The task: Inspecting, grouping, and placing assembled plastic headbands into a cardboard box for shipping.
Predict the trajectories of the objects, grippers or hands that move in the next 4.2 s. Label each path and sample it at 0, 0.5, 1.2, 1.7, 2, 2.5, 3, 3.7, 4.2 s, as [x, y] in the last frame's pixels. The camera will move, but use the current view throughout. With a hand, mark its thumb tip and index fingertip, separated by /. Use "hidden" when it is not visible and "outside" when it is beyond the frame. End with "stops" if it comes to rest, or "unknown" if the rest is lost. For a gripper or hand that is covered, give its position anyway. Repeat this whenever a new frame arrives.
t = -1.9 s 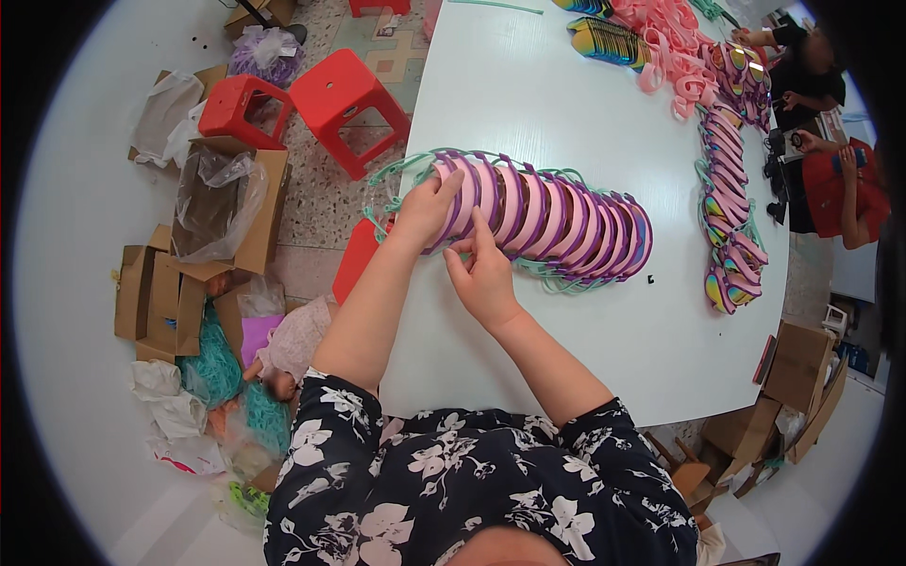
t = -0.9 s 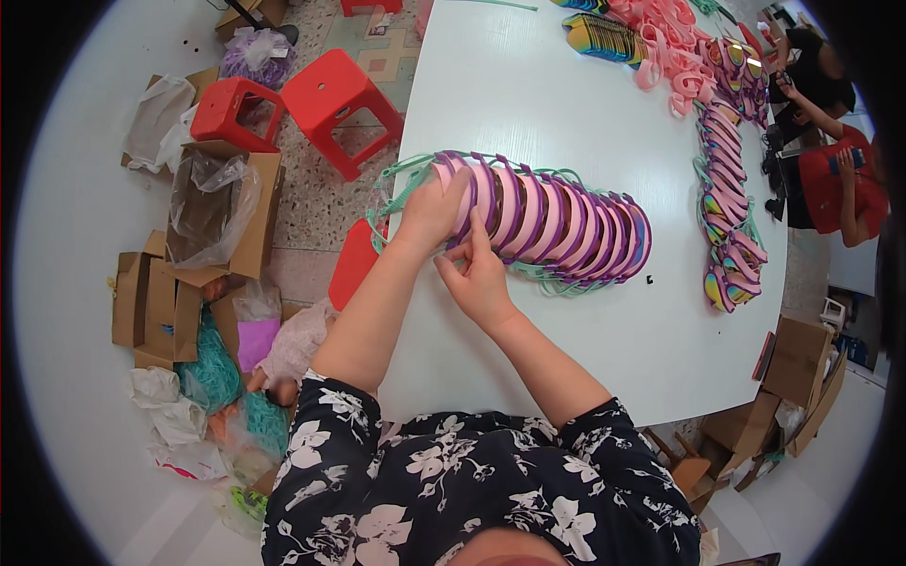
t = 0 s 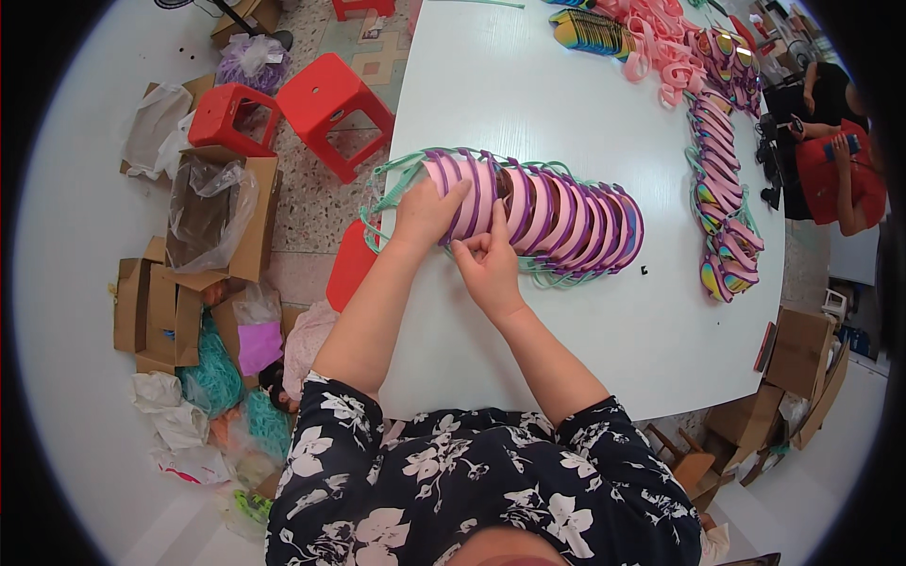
left hand: [466, 185]/[445, 187] [495, 197]/[450, 195] [492, 195]/[456, 187] [486, 194]/[453, 187] [494, 197]/[452, 187] [488, 196]/[448, 183] [489, 196]/[447, 180] [493, 195]/[449, 183] [485, 194]/[447, 183]
right hand: [457, 247]/[500, 205] [474, 250]/[514, 203] [511, 234]/[535, 206] [512, 241]/[531, 209] [510, 240]/[531, 207] [543, 226]/[568, 211] [542, 229]/[566, 214] [573, 222]/[589, 217] [568, 229]/[590, 215]

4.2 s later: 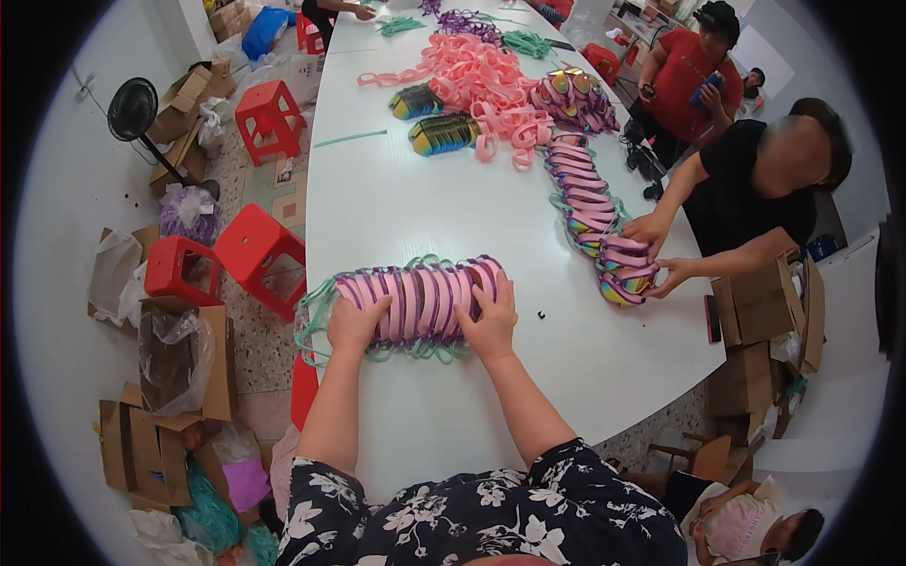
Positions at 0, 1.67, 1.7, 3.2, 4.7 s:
left hand: [386, 300]/[357, 300] [401, 304]/[366, 305] [402, 305]/[367, 306] [410, 303]/[369, 304] [390, 295]/[349, 296]
right hand: [459, 307]/[474, 289] [474, 309]/[509, 289] [474, 309]/[509, 288] [482, 310]/[515, 292] [474, 302]/[507, 285]

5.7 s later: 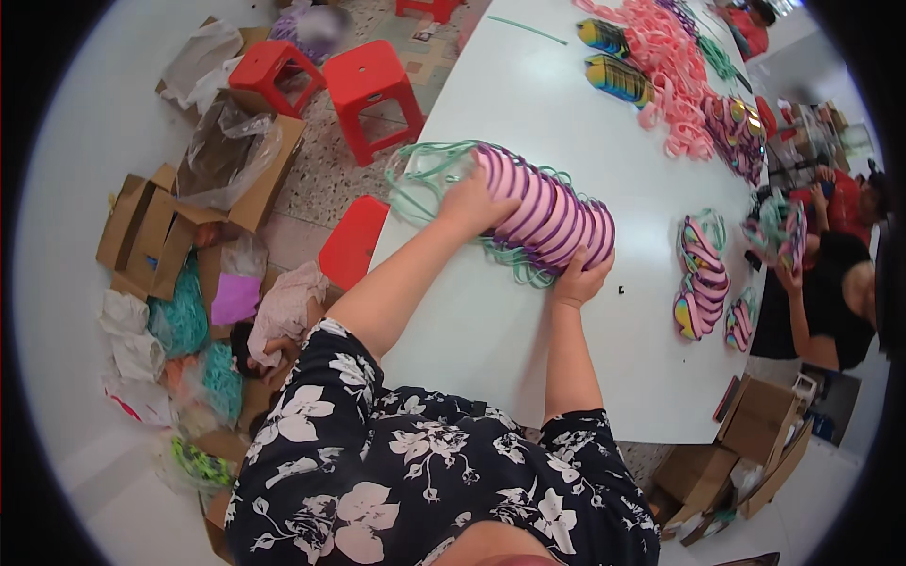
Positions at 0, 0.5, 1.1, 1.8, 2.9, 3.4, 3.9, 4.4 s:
stack of pink and purple goggle headbands: [542, 215] [561, 228] [550, 228] [535, 234] stops
left hand: [517, 203]/[481, 171] [553, 238]/[506, 190] [540, 224]/[484, 180] [509, 309]/[474, 287] [357, 324]/[357, 327] [365, 321]/[365, 330] [374, 317]/[372, 325] [375, 320]/[372, 327]
right hand: [583, 245]/[612, 248] [605, 269]/[627, 271] [631, 260]/[632, 262] [557, 327]/[569, 324] [506, 342]/[514, 340] [486, 345]/[494, 343] [410, 307]/[417, 306] [385, 285]/[380, 256]

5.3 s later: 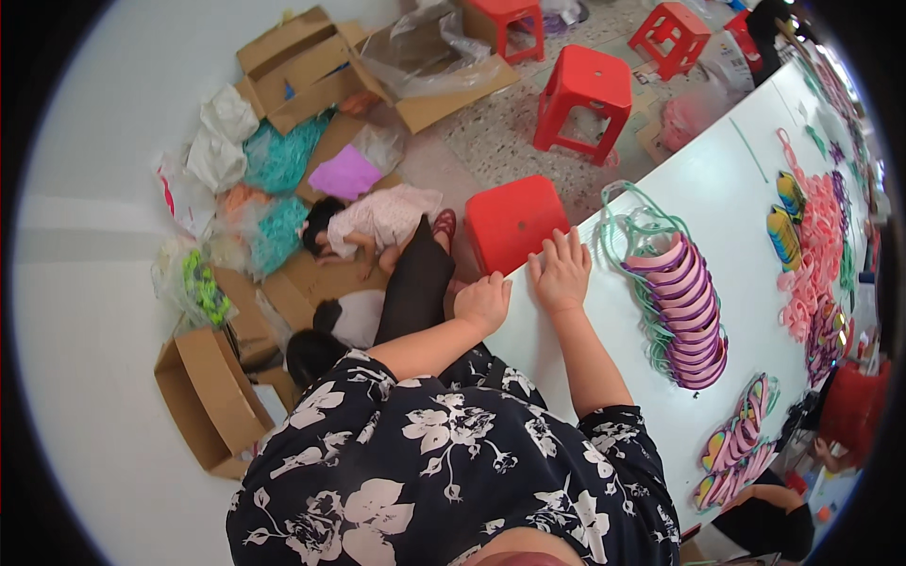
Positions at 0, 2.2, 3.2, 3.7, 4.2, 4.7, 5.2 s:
red plastic stool: [585, 99] [585, 99] [590, 98] [607, 50] [625, 64] [676, 71] hidden
left hand: [508, 283]/[496, 287] [380, 147]/[378, 148] [453, 46]/[450, 48] [483, 7]/[476, 10] outside [603, 10]/[596, 9] [657, 6]/[653, 6]
right hand: [535, 258]/[548, 243] [525, 290]/[535, 287] [526, 198]/[525, 205] [562, 70]/[562, 79] [599, 70]/[599, 76] [705, 81]/[706, 85] [777, 96]/[777, 99]

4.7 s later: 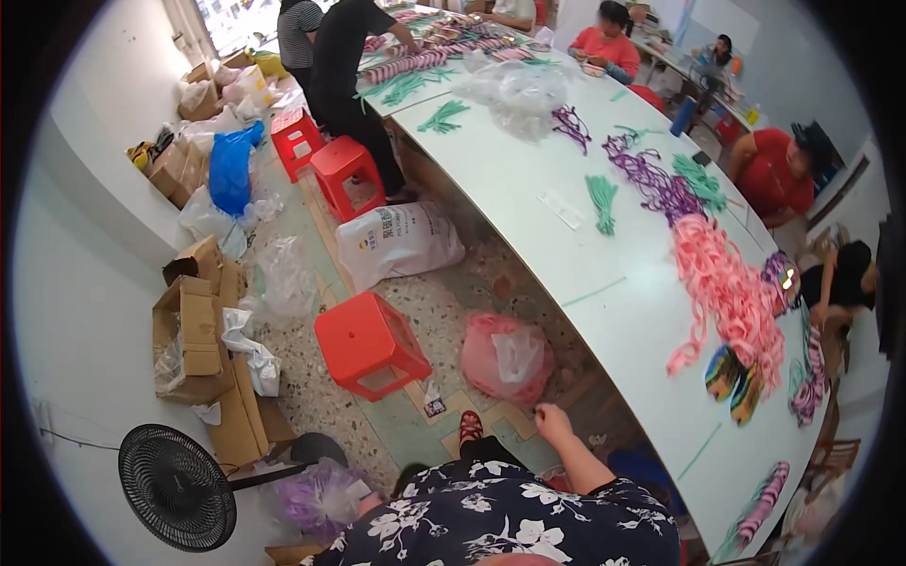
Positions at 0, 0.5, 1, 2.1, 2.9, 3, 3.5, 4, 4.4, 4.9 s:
pair of pink goggle headbands with green straps: hidden hidden [372, 73] [372, 73] [367, 81] [365, 77] [408, 85] [512, 158] [532, 163] [528, 164]
left hand: [389, 496]/[382, 497] [363, 414]/[360, 415] [375, 310]/[369, 315] [377, 89]/[362, 92] [367, 83]/[362, 87] [366, 78]/[363, 83] [405, 97]/[402, 95] [522, 174]/[512, 170] [504, 168]/[505, 159] [476, 175]/[483, 170]
right hand: [538, 414]/[537, 408] [541, 261]/[549, 267] [559, 288]/[563, 293] [476, 189]/[478, 192] [477, 188]/[477, 190] [476, 186]/[476, 188] [467, 177]/[470, 184] [528, 176]/[526, 186] [558, 178]/[561, 187] [526, 93]/[524, 90]

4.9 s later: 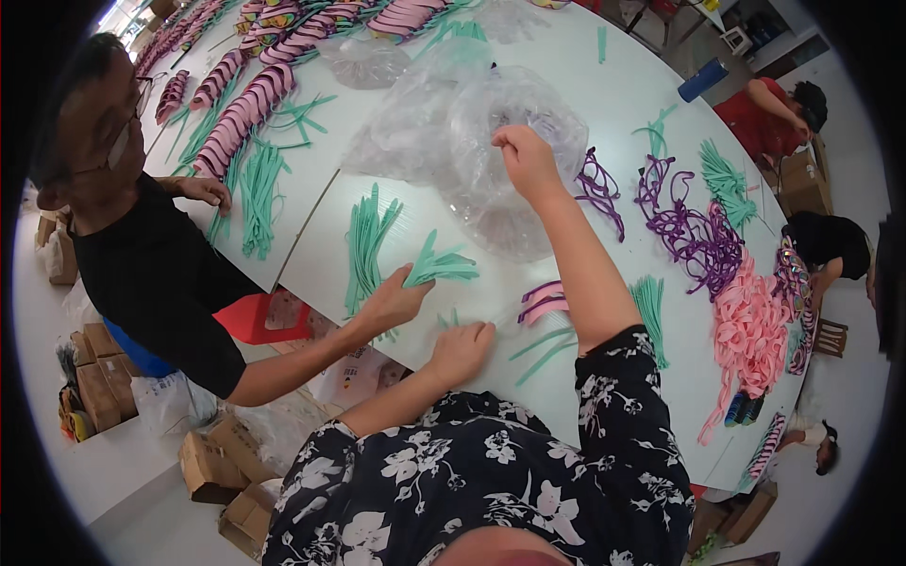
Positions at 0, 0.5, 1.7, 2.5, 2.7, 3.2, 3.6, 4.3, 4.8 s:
small clear plastic buckle: hidden hidden hidden [592, 266] [603, 345] [535, 399] [539, 405] [554, 370] [559, 360]
left hand: [479, 347]/[483, 329] [468, 350]/[472, 337] [462, 349]/[468, 339] [471, 340]/[470, 330] [465, 326]/[462, 313] [455, 342]/[460, 328] [481, 363]/[482, 345] [538, 375]/[536, 364] [534, 362]/[538, 356]
right hand: [507, 152]/[498, 144] [505, 173]/[505, 164] [439, 109]/[448, 108] [594, 273]/[587, 270] [599, 345]/[595, 343] [543, 399]/[529, 392] [543, 404]/[535, 407] [561, 368]/[554, 366] [567, 357]/[561, 358]

